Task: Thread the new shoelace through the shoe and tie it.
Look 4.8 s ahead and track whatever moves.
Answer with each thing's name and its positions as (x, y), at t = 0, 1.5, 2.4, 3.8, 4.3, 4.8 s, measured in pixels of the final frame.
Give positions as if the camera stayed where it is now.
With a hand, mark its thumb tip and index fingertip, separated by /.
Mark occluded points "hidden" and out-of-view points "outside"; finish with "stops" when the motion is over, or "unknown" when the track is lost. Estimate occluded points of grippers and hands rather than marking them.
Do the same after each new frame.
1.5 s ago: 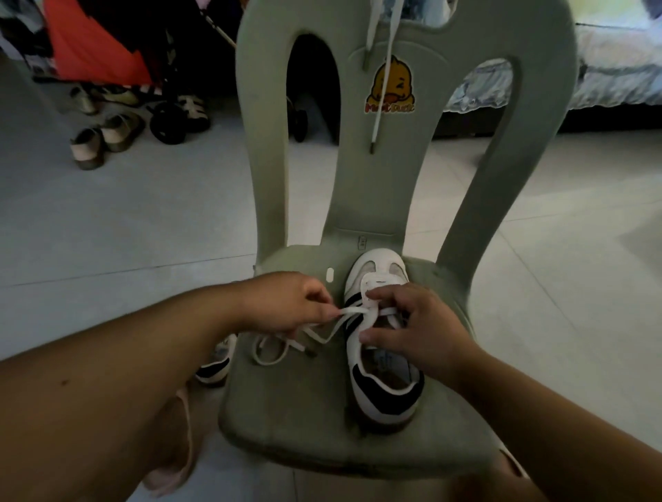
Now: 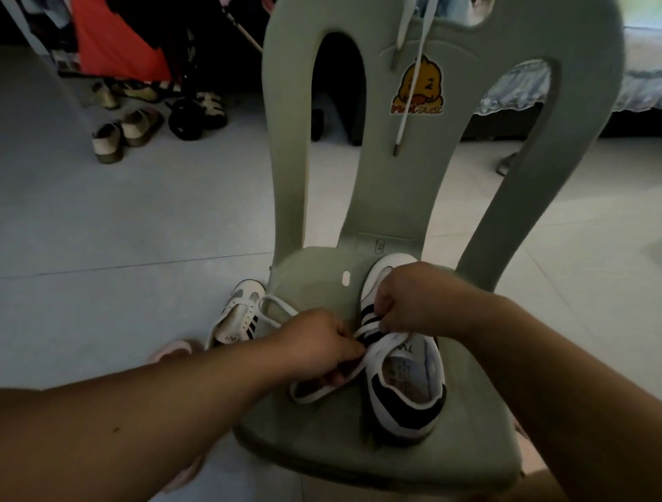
white shoelace: (368, 336) (370, 284) (360, 296) (434, 321) (432, 321) (432, 312)
left hand: (362, 345)/(352, 360) (240, 195)/(245, 190) (184, 179)/(193, 148) (437, 316)/(440, 318) (433, 318)/(436, 320) (439, 326)/(450, 301)
right hand: (372, 317)/(375, 312) (368, 290)/(360, 296) (372, 316)/(366, 282) (441, 330)/(428, 322) (440, 324)/(422, 326) (444, 315)/(434, 320)

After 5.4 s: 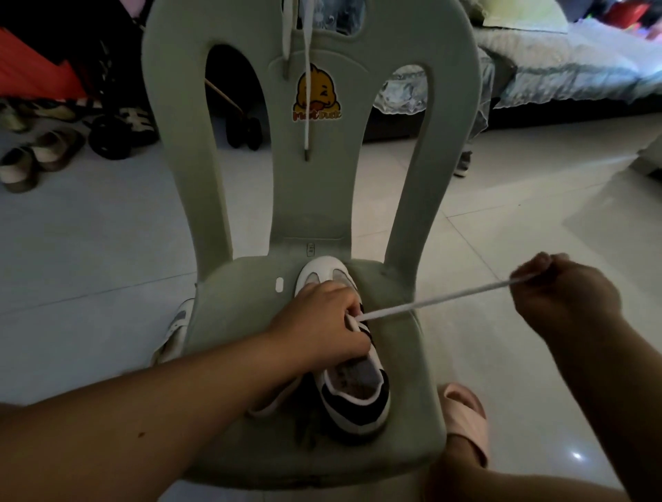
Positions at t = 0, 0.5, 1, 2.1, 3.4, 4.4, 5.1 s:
white sneaker with black stripes: (343, 348) (344, 348) (343, 348) (330, 351) (331, 351) (338, 345) (352, 346)
white shoelace: (388, 312) (349, 326) (377, 307) (328, 315) (318, 320) (326, 320) (325, 318)
left hand: (366, 337)/(361, 320) (373, 338)/(361, 316) (378, 341)/(368, 313) (318, 333)/(311, 313) (304, 368)/(344, 277) (329, 368)/(331, 289) (316, 356)/(335, 287)
right hand: (541, 262)/(555, 253) (349, 317)/(358, 330) (438, 272)/(429, 286) (346, 345)/(346, 294) (319, 339)/(318, 311) (348, 318)/(340, 288) (343, 310)/(341, 309)

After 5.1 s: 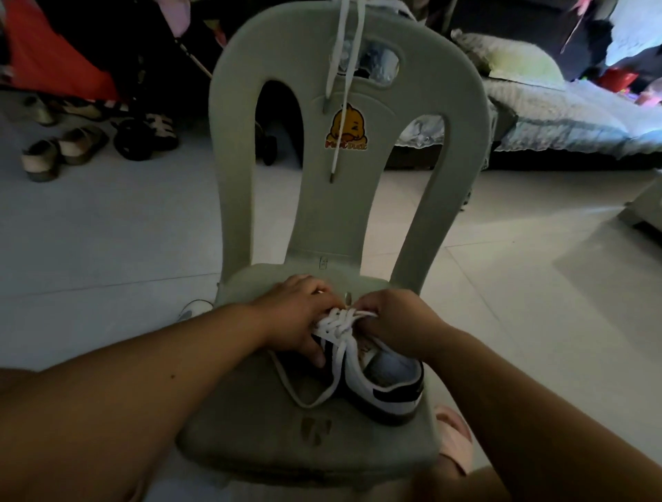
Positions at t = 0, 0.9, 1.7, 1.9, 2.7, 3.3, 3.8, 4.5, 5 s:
white sneaker with black stripes: (360, 354) (327, 360) stops
white shoelace: (337, 326) (333, 326) (332, 323) (331, 321) (329, 294) (331, 318) (333, 309) (338, 304) (332, 317)
left hand: (325, 360)/(346, 299) (322, 345)/(315, 343) (301, 334)/(297, 338) (295, 336)/(296, 332) (352, 254)/(358, 250) (336, 301)/(325, 319) (331, 292)/(329, 307) (333, 291)/(329, 308) (326, 301)/(321, 309)
right hand: (355, 320)/(352, 319) (350, 332)/(342, 329) (376, 342)/(367, 349) (385, 323)/(367, 325) (311, 299)/(309, 311) (327, 313)/(326, 286) (332, 310)/(318, 291) (371, 250)/(356, 245) (348, 325)/(348, 322)

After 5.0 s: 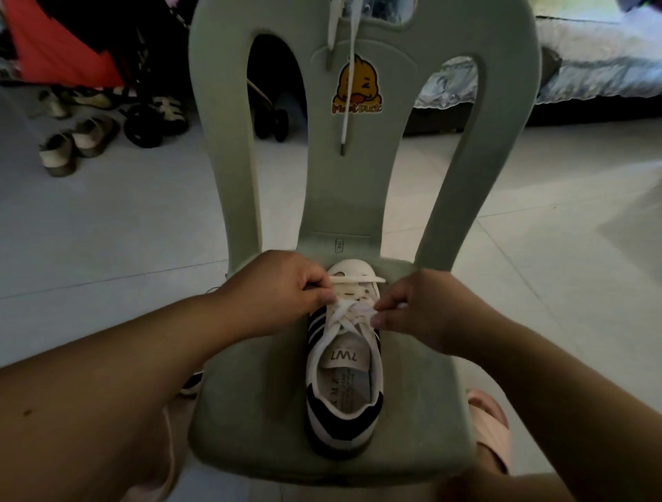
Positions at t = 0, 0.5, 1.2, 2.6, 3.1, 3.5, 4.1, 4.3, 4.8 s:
white shoelace: (348, 309) (345, 320) (335, 316) (350, 311) (353, 307) (350, 313) (355, 309) (347, 311) (345, 316)
left hand: (340, 292)/(335, 302) (305, 324)/(289, 336) (299, 298)/(294, 310) (351, 295)/(365, 294) (362, 302)/(352, 315) (357, 287)/(350, 281) (352, 304)/(330, 322) (338, 312)/(315, 332) (321, 315)/(283, 337)
right hand: (366, 317)/(366, 314) (381, 323)/(382, 325) (349, 306)/(344, 309) (359, 295)/(364, 305) (358, 296)/(349, 307) (354, 303)/(372, 314) (371, 278)/(368, 288) (394, 260)/(385, 269) (401, 251)/(390, 260)

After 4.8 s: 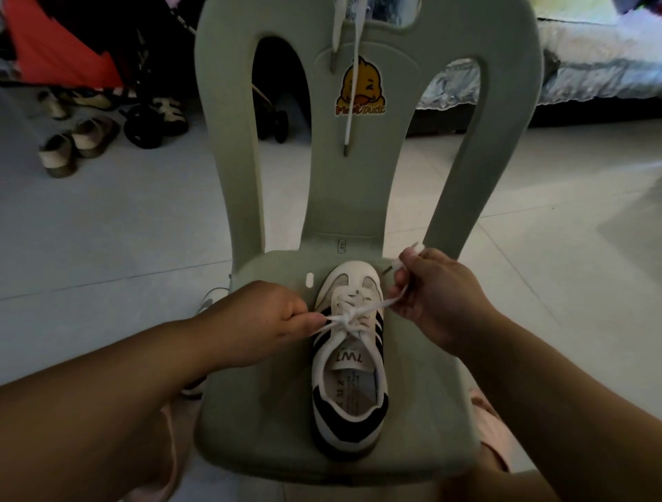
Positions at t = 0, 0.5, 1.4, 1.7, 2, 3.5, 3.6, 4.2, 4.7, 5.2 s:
white shoelace: (350, 316) (352, 323) (335, 301) (341, 309) (341, 296) (354, 310) (354, 305) (359, 308) (353, 320) (355, 324)
left hand: (326, 315)/(288, 337) (323, 303)/(301, 322) (325, 240)/(341, 254) (304, 251)/(315, 270) (364, 242)/(371, 258) (357, 298)/(347, 307) (363, 288)/(348, 283) (364, 306)/(350, 315) (318, 326)/(302, 333) (338, 342)/(330, 319)
right hand: (405, 251)/(394, 260) (404, 257)/(402, 272) (322, 320)/(322, 313) (365, 279)/(348, 299) (336, 305)/(340, 323) (362, 314)/(368, 315) (365, 313)/(377, 304) (364, 279)/(373, 294) (394, 302)/(392, 310) (385, 314)/(385, 313)

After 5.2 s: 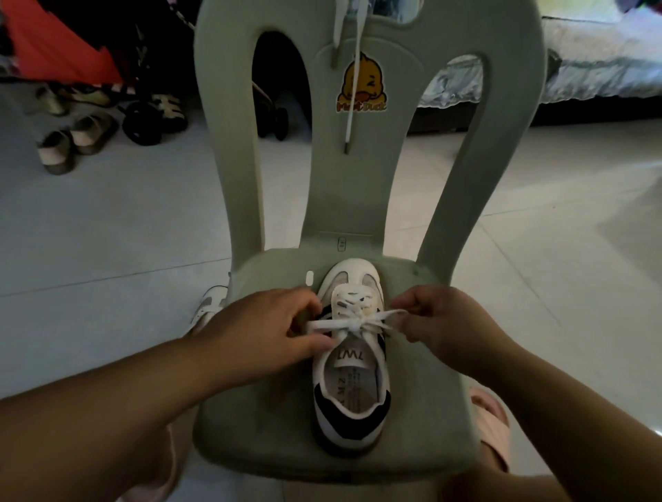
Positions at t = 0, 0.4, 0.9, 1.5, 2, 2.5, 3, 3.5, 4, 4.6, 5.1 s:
white sneaker with black stripes: (351, 354) (355, 354) (350, 357) (370, 355) (369, 351) (470, 340) (581, 343) (478, 328) (469, 338) stops
white shoelace: (355, 322) (358, 319) (346, 324) (360, 311) (357, 313) (497, 300) (615, 312) (495, 311) (484, 327) (494, 322) hidden
left hand: (338, 340)/(330, 317) (335, 335)/(347, 292) (351, 355)/(343, 305) (370, 376)/(332, 304) (373, 378)/(337, 314) (480, 374)/(425, 285) (534, 373)/(535, 331) (503, 348)/(483, 347) (517, 350)/(489, 346) (508, 351)/(476, 345) (486, 344)/(490, 321)
right hand: (385, 312)/(385, 311) (378, 337)/(368, 288) (338, 361)/(342, 292) (388, 374)/(385, 340) (364, 339)/(367, 324) (526, 430)/(501, 391) (614, 393)/(604, 368) (487, 356)/(484, 342) (486, 373)/(477, 361) (484, 348)/(482, 327) (508, 333)/(498, 309)

